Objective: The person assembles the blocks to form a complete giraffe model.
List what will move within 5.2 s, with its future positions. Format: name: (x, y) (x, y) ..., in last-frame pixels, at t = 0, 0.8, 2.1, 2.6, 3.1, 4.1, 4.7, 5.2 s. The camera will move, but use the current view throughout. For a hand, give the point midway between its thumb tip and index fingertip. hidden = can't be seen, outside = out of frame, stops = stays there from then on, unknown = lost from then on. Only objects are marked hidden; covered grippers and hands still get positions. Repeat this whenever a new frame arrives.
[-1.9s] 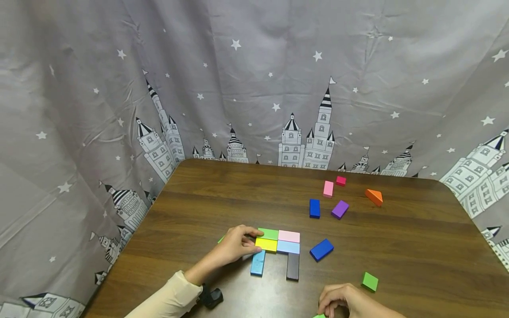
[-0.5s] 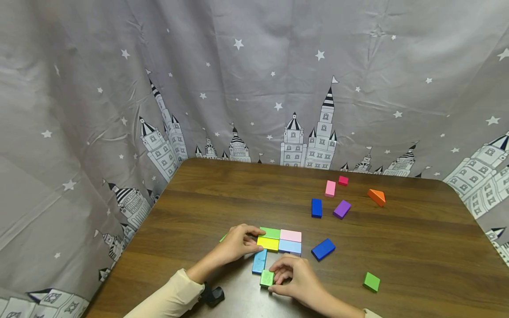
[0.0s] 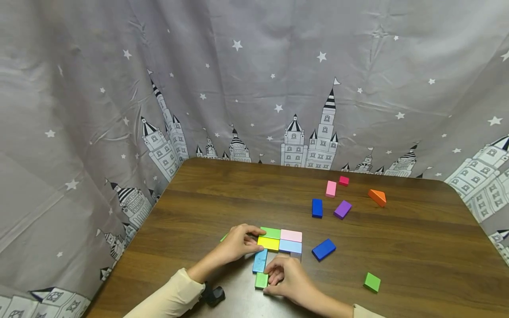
small green square block: (372, 283) (372, 283) (372, 283) (372, 283) (372, 283) (372, 283) (367, 279) (337, 280)
right hand: (254, 283) (253, 283) (287, 268) (336, 263) (367, 272) (366, 285) (361, 280) (330, 281)

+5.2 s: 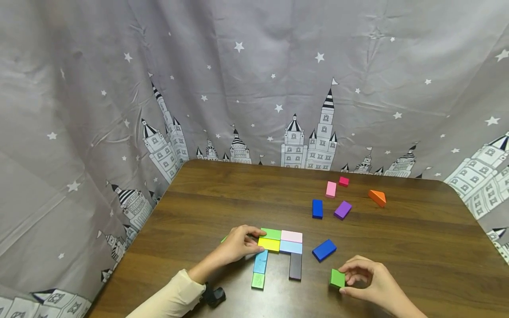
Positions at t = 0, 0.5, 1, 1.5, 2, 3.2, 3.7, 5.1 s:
small green square block: (337, 279) (306, 284) (298, 286) (295, 286) stops
left hand: (256, 241) (256, 242) (256, 241) (255, 241) (256, 241) (256, 243) (249, 234) (226, 238)
right hand: (331, 280) (298, 287) (289, 287) (287, 287) (287, 288) (289, 250) stops

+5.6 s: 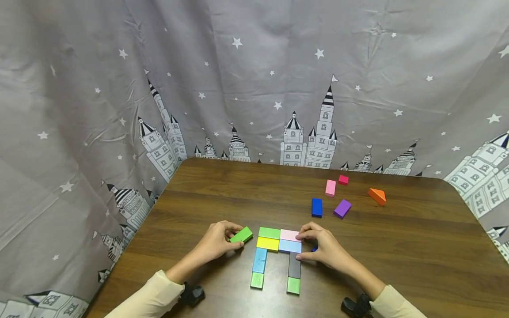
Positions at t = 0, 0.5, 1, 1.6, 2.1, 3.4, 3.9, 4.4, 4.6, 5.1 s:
dark blue rectangular block: (314, 250) (314, 250) (314, 250) (314, 250) (314, 250) (314, 250) (314, 250) (325, 248) stops
left hand: (234, 236) (238, 238) (240, 238) (240, 239) (245, 234) (256, 235) stops
right hand: (286, 248) (286, 248) (286, 248) (286, 247) (286, 248) (296, 240) (316, 242) (316, 247) stops

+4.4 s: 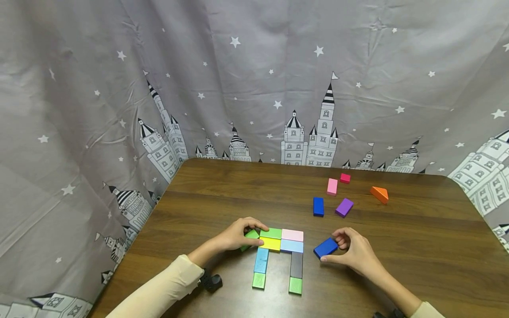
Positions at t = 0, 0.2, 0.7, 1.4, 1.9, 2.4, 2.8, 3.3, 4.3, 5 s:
dark blue rectangular block: (325, 248) (326, 248) (326, 249) (326, 245) (320, 234) (312, 233) stops
right hand: (317, 247) (318, 250) (316, 251) (317, 246) (311, 234) (305, 234) (303, 235) (303, 235) (313, 208) (311, 205)

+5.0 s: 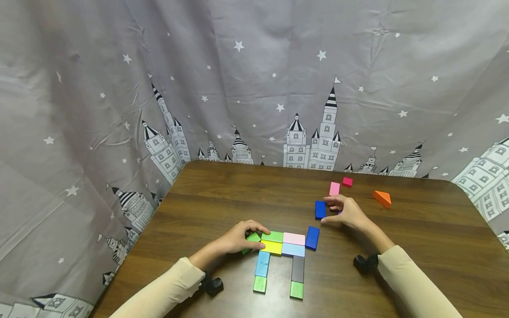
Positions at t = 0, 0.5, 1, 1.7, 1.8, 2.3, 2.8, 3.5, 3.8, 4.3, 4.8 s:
right hand: (313, 208) (312, 210) (313, 211) (311, 215) (311, 215) (310, 215) (310, 214) (309, 216) (309, 216) (322, 206) (338, 205)

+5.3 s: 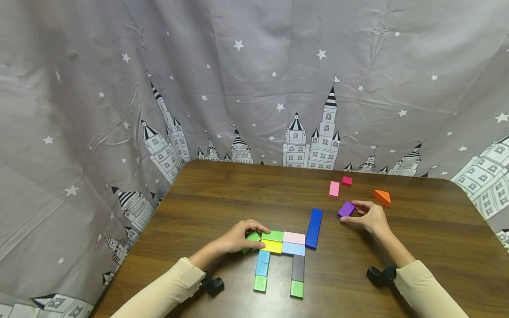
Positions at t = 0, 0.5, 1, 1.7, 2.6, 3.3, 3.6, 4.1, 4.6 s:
purple rectangular block: (346, 209) (346, 210) (346, 210) (334, 201) (320, 197) stops
right hand: (336, 210) (337, 212) (336, 211) (325, 201) (311, 197) stops

